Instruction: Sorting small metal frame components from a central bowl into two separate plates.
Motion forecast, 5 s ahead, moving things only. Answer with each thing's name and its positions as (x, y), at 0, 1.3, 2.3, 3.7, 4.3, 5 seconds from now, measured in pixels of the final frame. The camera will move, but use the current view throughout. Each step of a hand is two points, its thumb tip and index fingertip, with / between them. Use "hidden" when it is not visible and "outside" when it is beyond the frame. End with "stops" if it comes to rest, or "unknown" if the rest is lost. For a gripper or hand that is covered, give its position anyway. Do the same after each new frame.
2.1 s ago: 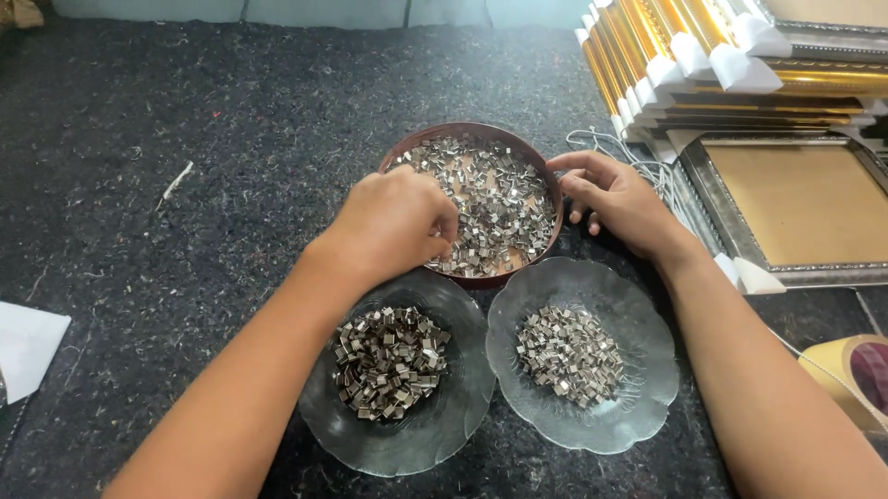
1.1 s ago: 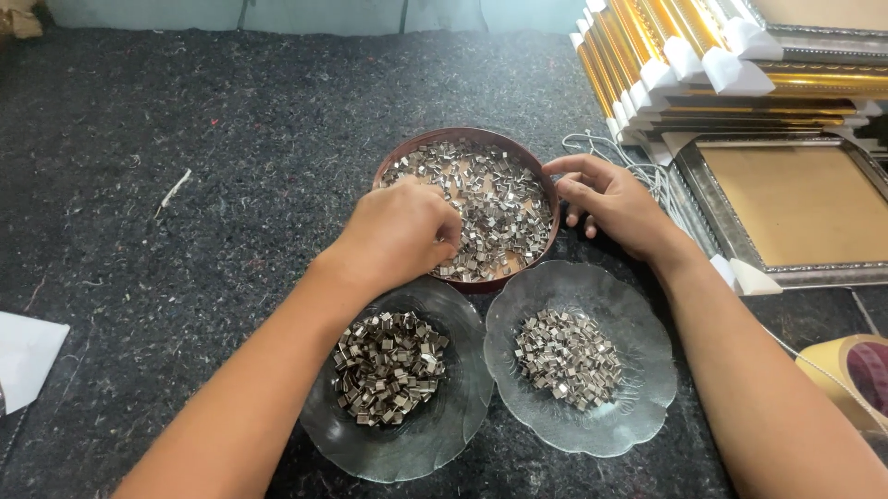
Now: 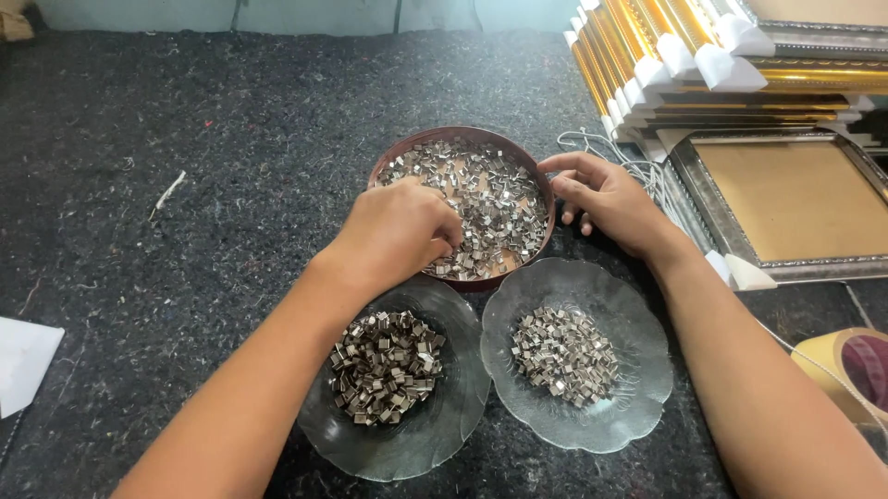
left hand: (444, 250)/(447, 248) (313, 293)/(377, 306) (435, 239)/(445, 234) (422, 249)/(431, 245) (384, 320)/(394, 324) (398, 248)/(397, 253)

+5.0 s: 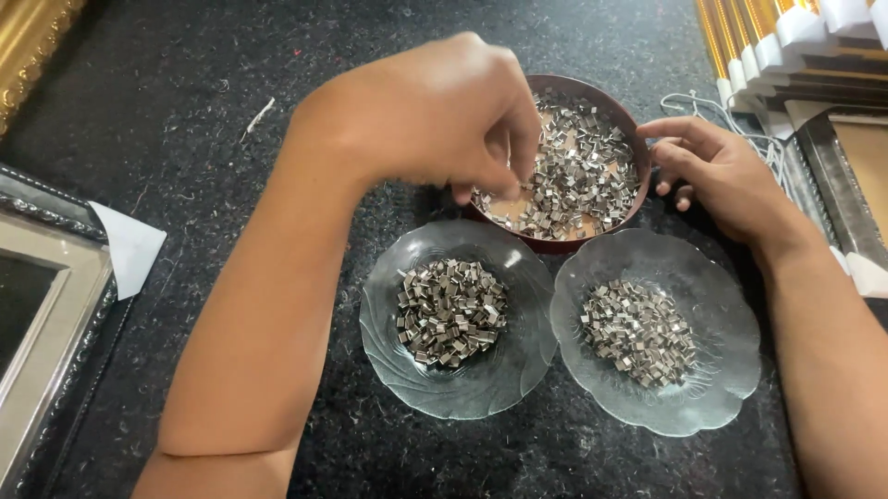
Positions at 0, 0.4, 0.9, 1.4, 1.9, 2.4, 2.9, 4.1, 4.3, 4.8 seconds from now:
small metal clips: hidden hidden hidden (509, 154) (508, 168) hidden hidden (470, 172) (470, 168) hidden
left hand: (502, 192)/(502, 196) (523, 189)/(531, 190) (507, 194)/(520, 198) (499, 178)/(511, 174) (514, 191)/(525, 190) (515, 198)/(519, 193) (512, 197)/(515, 195) (471, 246)/(490, 233) (472, 256)/(491, 232) (528, 132)/(523, 130)

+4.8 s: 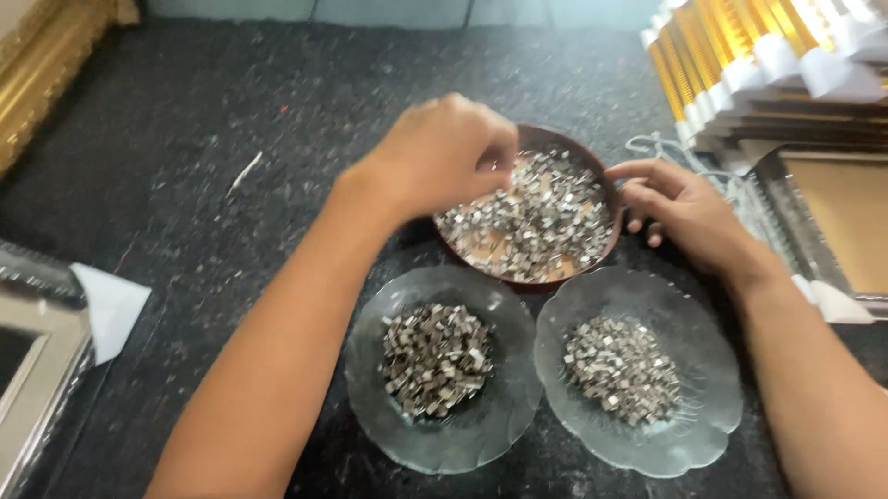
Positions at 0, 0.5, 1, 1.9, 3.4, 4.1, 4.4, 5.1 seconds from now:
left hand: (501, 182)/(497, 180) (483, 247)/(494, 243) (467, 240)/(481, 230) (486, 249)/(491, 241) (496, 220)/(502, 220) (481, 276)/(480, 292) (468, 297)/(485, 307) (494, 218)/(502, 219)

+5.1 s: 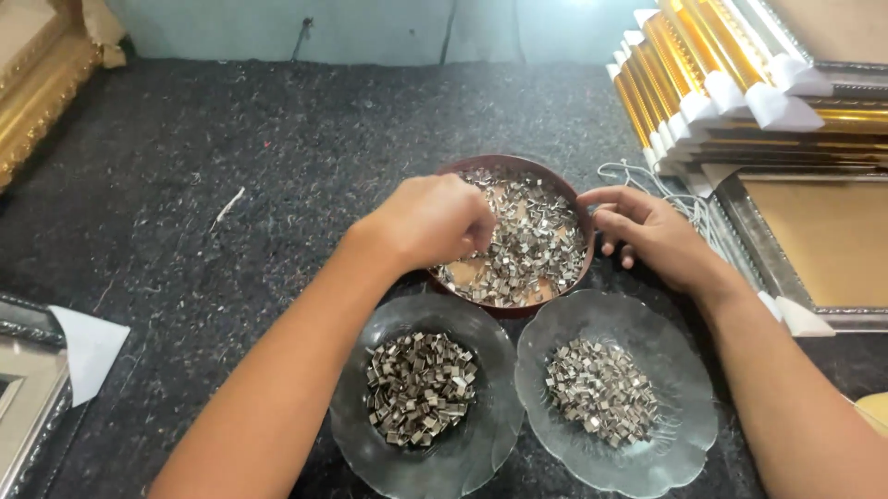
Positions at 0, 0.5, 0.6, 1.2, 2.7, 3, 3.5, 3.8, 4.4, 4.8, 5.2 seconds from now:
small metal clips: hidden (459, 248) (458, 248) (456, 247) (528, 210) (591, 302) hidden hidden hidden hidden hidden
left hand: (472, 248)/(480, 248) (456, 258)/(468, 257) (454, 259)/(470, 256) (454, 258)/(462, 255) (536, 219)/(537, 225) (626, 320)/(620, 308) (495, 223)/(492, 216) (474, 272)/(485, 266) (481, 261)/(488, 261) (473, 264)/(479, 263) (493, 204)/(498, 202)

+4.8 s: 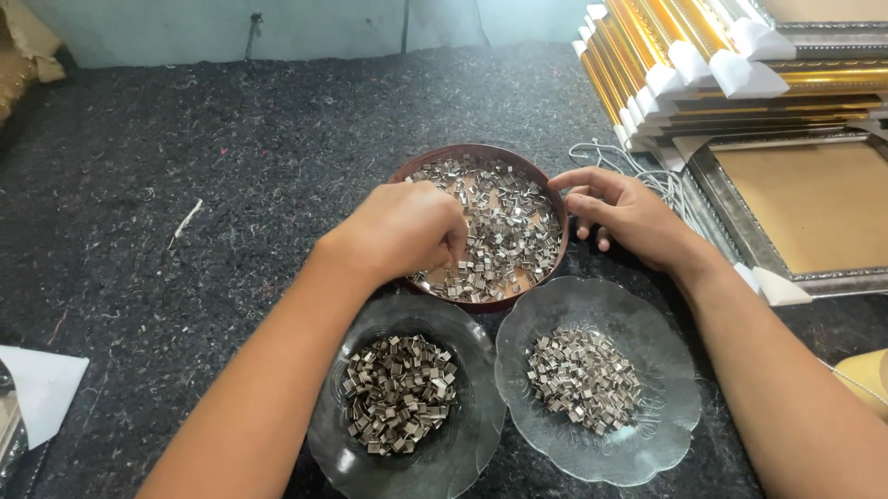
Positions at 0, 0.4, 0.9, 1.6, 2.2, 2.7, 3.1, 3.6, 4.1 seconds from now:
left hand: (445, 260)/(452, 258) (459, 197)/(464, 194) (593, 277)/(600, 266) (454, 202)/(451, 204) (452, 267)/(458, 266) (454, 276)/(449, 265) (457, 263)/(455, 254) (462, 259)/(445, 249) (447, 257)/(451, 248)

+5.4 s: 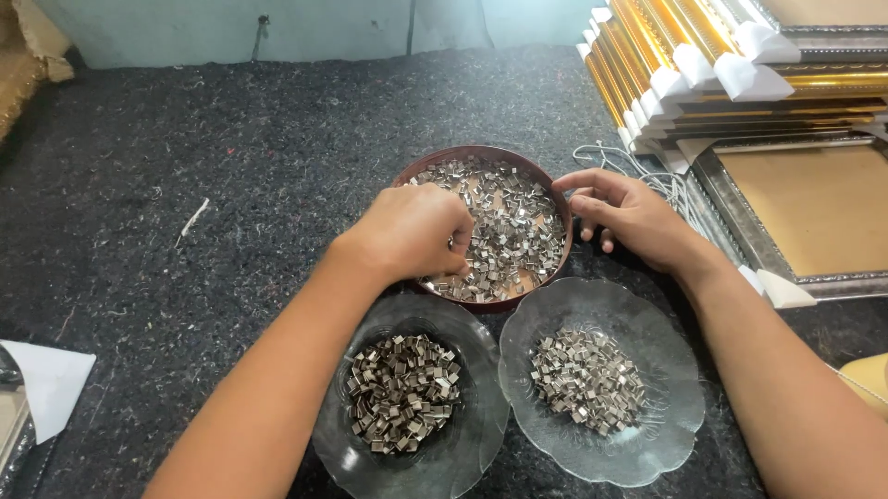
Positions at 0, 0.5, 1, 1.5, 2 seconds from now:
small metal clips: (451, 244) (441, 242) (435, 232) (394, 264) (556, 278)
left hand: (458, 266)/(455, 262) (441, 259)/(452, 257) (441, 252)/(441, 250) (403, 327)/(403, 323) (587, 293)/(583, 291)

